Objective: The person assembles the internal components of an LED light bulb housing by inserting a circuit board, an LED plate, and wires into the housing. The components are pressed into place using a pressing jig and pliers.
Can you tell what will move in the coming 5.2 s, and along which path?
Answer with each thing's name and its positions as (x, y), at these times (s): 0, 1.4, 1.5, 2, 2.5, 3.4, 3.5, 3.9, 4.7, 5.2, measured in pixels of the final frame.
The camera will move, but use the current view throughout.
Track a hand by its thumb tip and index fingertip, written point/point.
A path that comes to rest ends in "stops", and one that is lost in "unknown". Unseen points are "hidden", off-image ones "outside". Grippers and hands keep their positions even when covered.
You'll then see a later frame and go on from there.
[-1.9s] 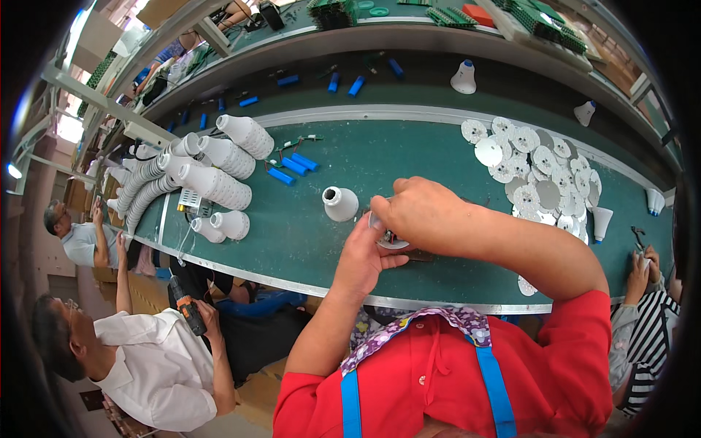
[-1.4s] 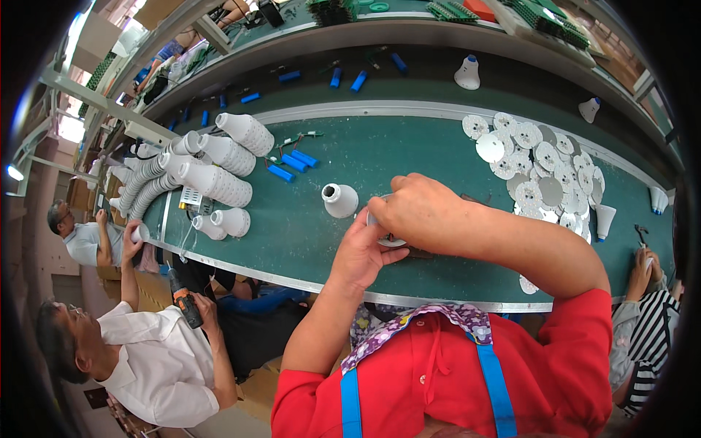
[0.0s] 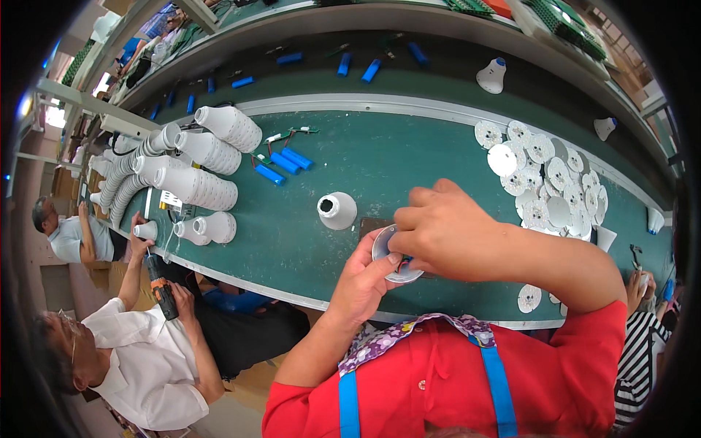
white bulb housing: (396, 255) (407, 257) (406, 257) (408, 256) (405, 244) (407, 239) (409, 240) (410, 239) (412, 236) (406, 253)
dark metal cylinder: hidden (478, 223) (478, 223) (478, 223) (475, 229) (413, 259) (414, 267) (399, 260) (485, 212) (478, 230)
left hand: (396, 254)/(399, 231) (400, 262)/(400, 234) (399, 262)/(400, 232) (403, 262)/(403, 231) (416, 281)/(403, 230) (409, 258)/(397, 225) (410, 260)/(398, 226) (409, 259)/(398, 223) (406, 259)/(399, 231) (403, 253)/(398, 232)
right hand: (419, 260)/(402, 249) (399, 252)/(401, 238) (398, 252)/(400, 237) (398, 250)/(396, 238) (477, 246)/(481, 215) (421, 270)/(399, 235) (420, 277)/(400, 237) (413, 267)/(390, 230) (477, 223)/(478, 187) (473, 238)/(480, 209)

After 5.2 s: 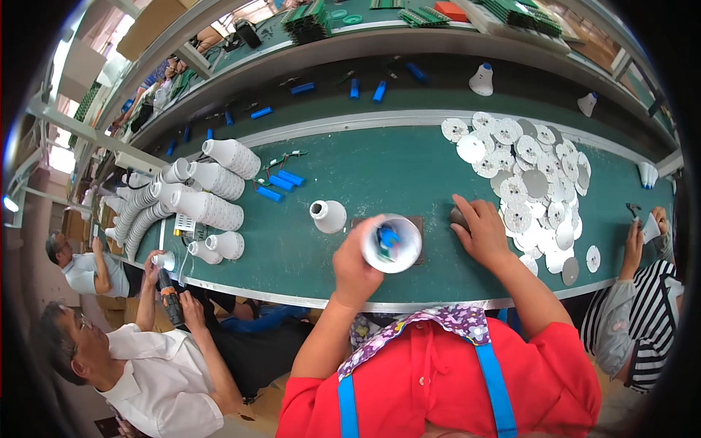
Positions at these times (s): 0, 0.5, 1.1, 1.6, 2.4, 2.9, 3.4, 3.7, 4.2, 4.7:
white bulb housing: (391, 243) (357, 209) (352, 221) (441, 218) (600, 207) stops
blue battery with circuit board: (380, 91) (380, 91) (380, 91) (380, 91) (380, 91) (396, 110) (361, 185) stops
blue battery with circuit board: (416, 71) (416, 71) (416, 71) (416, 71) (416, 71) (416, 71) (432, 82) (451, 105) (465, 156) (433, 188)
blue battery with circuit board: (354, 88) (354, 88) (354, 88) (354, 88) (354, 88) (354, 88) (354, 88) (376, 92) (324, 173) (317, 182)
left hand: (388, 243)/(378, 222) (365, 226)/(373, 210) (373, 240)/(360, 221) (451, 257)/(444, 219) (395, 106)/(374, 94) (395, 119)/(387, 118) (373, 167)/(364, 156) (386, 93)/(367, 92) (320, 181)/(318, 172) (374, 186)/(385, 183)
right hand: (458, 227)/(457, 198) (455, 230)/(458, 201) (457, 233)/(460, 199) (452, 240)/(472, 192) (598, 212)/(616, 210) (503, 108)/(504, 90) (433, 84)/(439, 76) (441, 79)/(439, 86) (447, 126)/(445, 138) (423, 186)/(421, 182)

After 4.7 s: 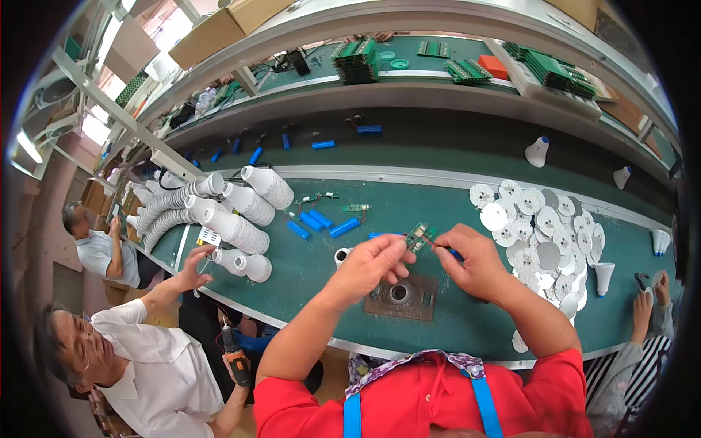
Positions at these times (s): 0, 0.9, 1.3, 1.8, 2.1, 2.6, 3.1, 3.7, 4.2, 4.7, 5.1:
white bulb housing: (343, 257) (355, 263) (367, 310) (416, 335) (419, 339) (424, 342) (427, 340) (426, 336) (415, 334) (377, 328) (392, 343)
blue battery with circuit board: (451, 252) (442, 361) (441, 350) (445, 364) (447, 372) (451, 371) (455, 368) hidden hidden (411, 333) (436, 314)
left hand: (398, 246)/(408, 243) (351, 267)/(339, 241) (339, 305)/(350, 296) (401, 344)/(405, 318) (405, 354)/(407, 326) (405, 357)/(410, 330) (410, 356)/(415, 330) (408, 356)/(410, 329) (391, 347)/(400, 343) (353, 345)/(360, 336) (371, 358)/(372, 350)
right hand: (442, 252)/(441, 248) (437, 322)/(426, 320) (428, 321)/(421, 314) (432, 342)/(423, 335) (431, 343)/(421, 342) (438, 343)/(424, 343) (441, 344)/(429, 343) (436, 352)/(425, 344) (425, 353)/(419, 341) (444, 339)/(435, 333) (422, 332)/(414, 337)

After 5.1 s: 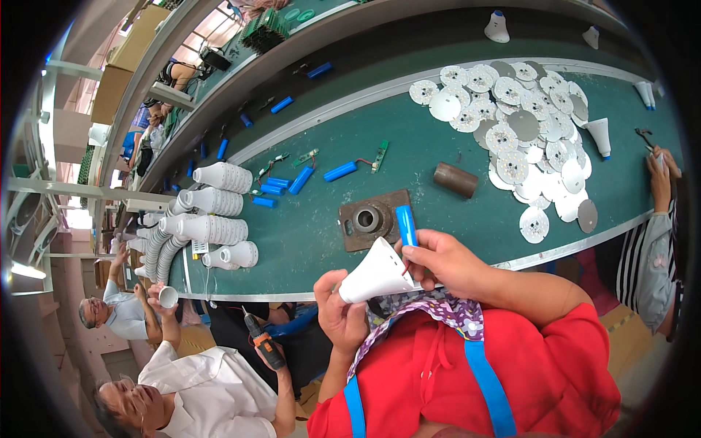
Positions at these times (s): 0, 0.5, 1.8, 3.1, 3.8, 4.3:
white bulb housing: (378, 274) (384, 260) (393, 260) (377, 213) (358, 220) (363, 228)
blue battery with circuit board: (406, 227) (414, 259) (412, 267) (372, 214) (364, 219) (359, 222)
left hand: (360, 297)/(358, 288) (372, 277)/(372, 268) (379, 273)/(376, 272) (358, 219)/(363, 201) (352, 226)/(365, 213) (354, 227)/(363, 212)
right hand: (402, 252)/(401, 261) (425, 274)/(411, 252) (421, 274)/(401, 261) (387, 217)/(382, 211) (375, 225)/(372, 214) (373, 223)/(359, 211)

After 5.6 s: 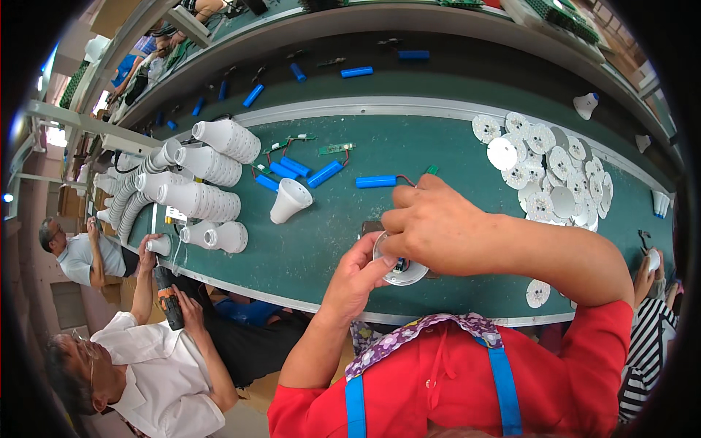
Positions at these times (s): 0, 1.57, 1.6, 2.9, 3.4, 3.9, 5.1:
white bulb housing: (400, 260) (404, 255) (405, 256) (398, 263) (394, 261) (394, 260) (446, 234)
dark metal cylinder: (493, 230) (493, 230) (493, 230) (422, 260) (407, 256) (395, 252) hidden
blue battery with circuit board: (401, 264) (404, 251) (405, 252) (407, 245) (406, 245) (410, 244) hidden
left hand: (389, 253)/(394, 237) (403, 267)/(406, 241) (403, 267)/(406, 241) (409, 260)/(397, 229) (409, 261)/(398, 225) (408, 264)/(398, 234) (437, 246)/(431, 217)
right hand: (425, 262)/(403, 248) (399, 254)/(405, 243) (399, 254)/(406, 242) (439, 267)/(405, 240) (429, 265)/(392, 244) (419, 263)/(378, 238) (468, 274)/(488, 228)

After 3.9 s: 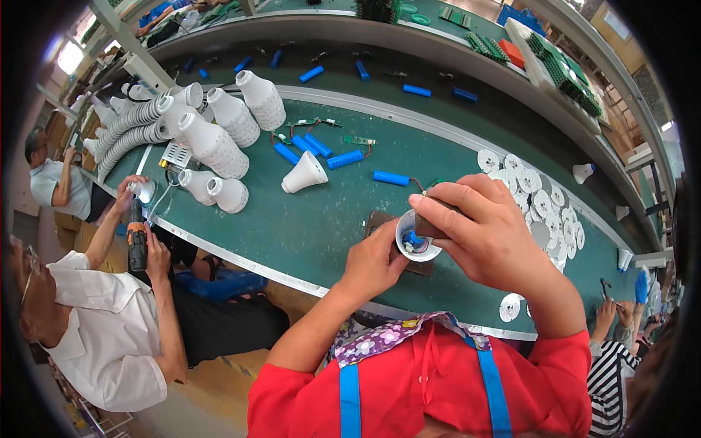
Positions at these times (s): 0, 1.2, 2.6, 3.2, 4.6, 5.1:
white bulb housing: (417, 235) (461, 222) (584, 264) (593, 269) (589, 273) (589, 273)
dark metal cylinder: (435, 219) hidden (481, 254) stops
blue battery with circuit board: (466, 94) (466, 94) (466, 94) (466, 94) (414, 218) (440, 285)
white bulb housing: (305, 172) (305, 172) outside outside hidden hidden
left hand: (407, 256)/(405, 227) (443, 239)/(438, 216) unknown
right hand: (441, 239)/(422, 205) (460, 274)/(486, 234) (560, 276)/(575, 274) (577, 279)/(590, 279) (444, 222)/(436, 207) (423, 272)/(420, 269)

